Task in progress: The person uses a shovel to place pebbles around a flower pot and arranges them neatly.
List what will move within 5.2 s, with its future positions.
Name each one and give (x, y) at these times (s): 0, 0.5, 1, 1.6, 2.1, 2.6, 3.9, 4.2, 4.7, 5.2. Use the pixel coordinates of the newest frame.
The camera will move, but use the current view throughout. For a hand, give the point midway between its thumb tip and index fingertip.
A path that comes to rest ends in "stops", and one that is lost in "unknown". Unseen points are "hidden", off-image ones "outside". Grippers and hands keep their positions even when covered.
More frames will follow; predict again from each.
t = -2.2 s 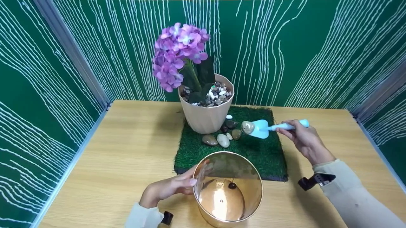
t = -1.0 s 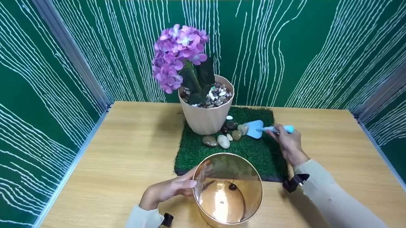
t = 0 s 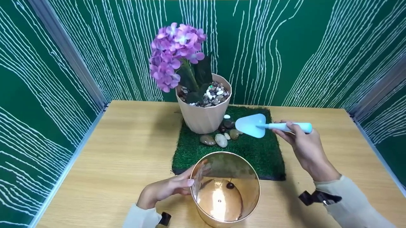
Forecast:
light blue plastic shovel: (269, 126) (270, 133) (261, 146) (248, 158) (240, 170) (234, 180) (230, 182) (232, 184) (235, 190) (232, 203)
small black pebble: (230, 186) (230, 186) (230, 186) (230, 186) (230, 186) (230, 186) hidden hidden (234, 207) (229, 214)
right hand: (292, 119) (295, 125) (282, 137) (263, 152) (248, 169) (239, 182) (233, 185) (235, 188) (242, 191) (239, 205)

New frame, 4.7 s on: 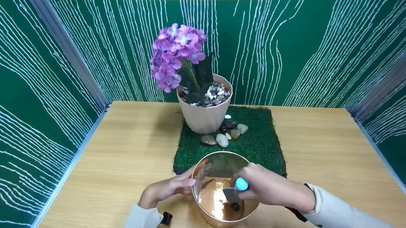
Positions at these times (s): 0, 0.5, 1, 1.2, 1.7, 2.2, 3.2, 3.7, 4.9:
light blue plastic shovel: (237, 189) (234, 203) (232, 198) (233, 194) (237, 188) (240, 184) (250, 167) (260, 152) (266, 136)
small black pebble: (235, 206) (230, 213) (225, 220) (223, 220) (220, 218) (218, 216) (225, 191) (232, 171) (238, 139)
right hand: (243, 191) (240, 205) (240, 194) (242, 187) (249, 172) (254, 167) (269, 148) (281, 135) (287, 128)

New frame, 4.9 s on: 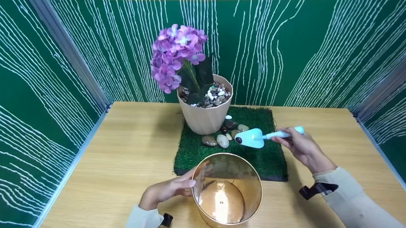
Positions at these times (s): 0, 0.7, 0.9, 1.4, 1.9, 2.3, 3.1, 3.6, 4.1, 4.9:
light blue plastic shovel: (267, 137) (260, 143) (260, 144) (264, 145) (279, 140) (294, 138) (306, 144) (306, 149) (304, 152) (302, 154)
small black pebble: (239, 140) (233, 145) stops
right hand: (288, 129) (278, 135) (278, 136) (282, 136) (300, 133) (313, 134) (312, 147) (310, 153) (307, 161) (306, 169)

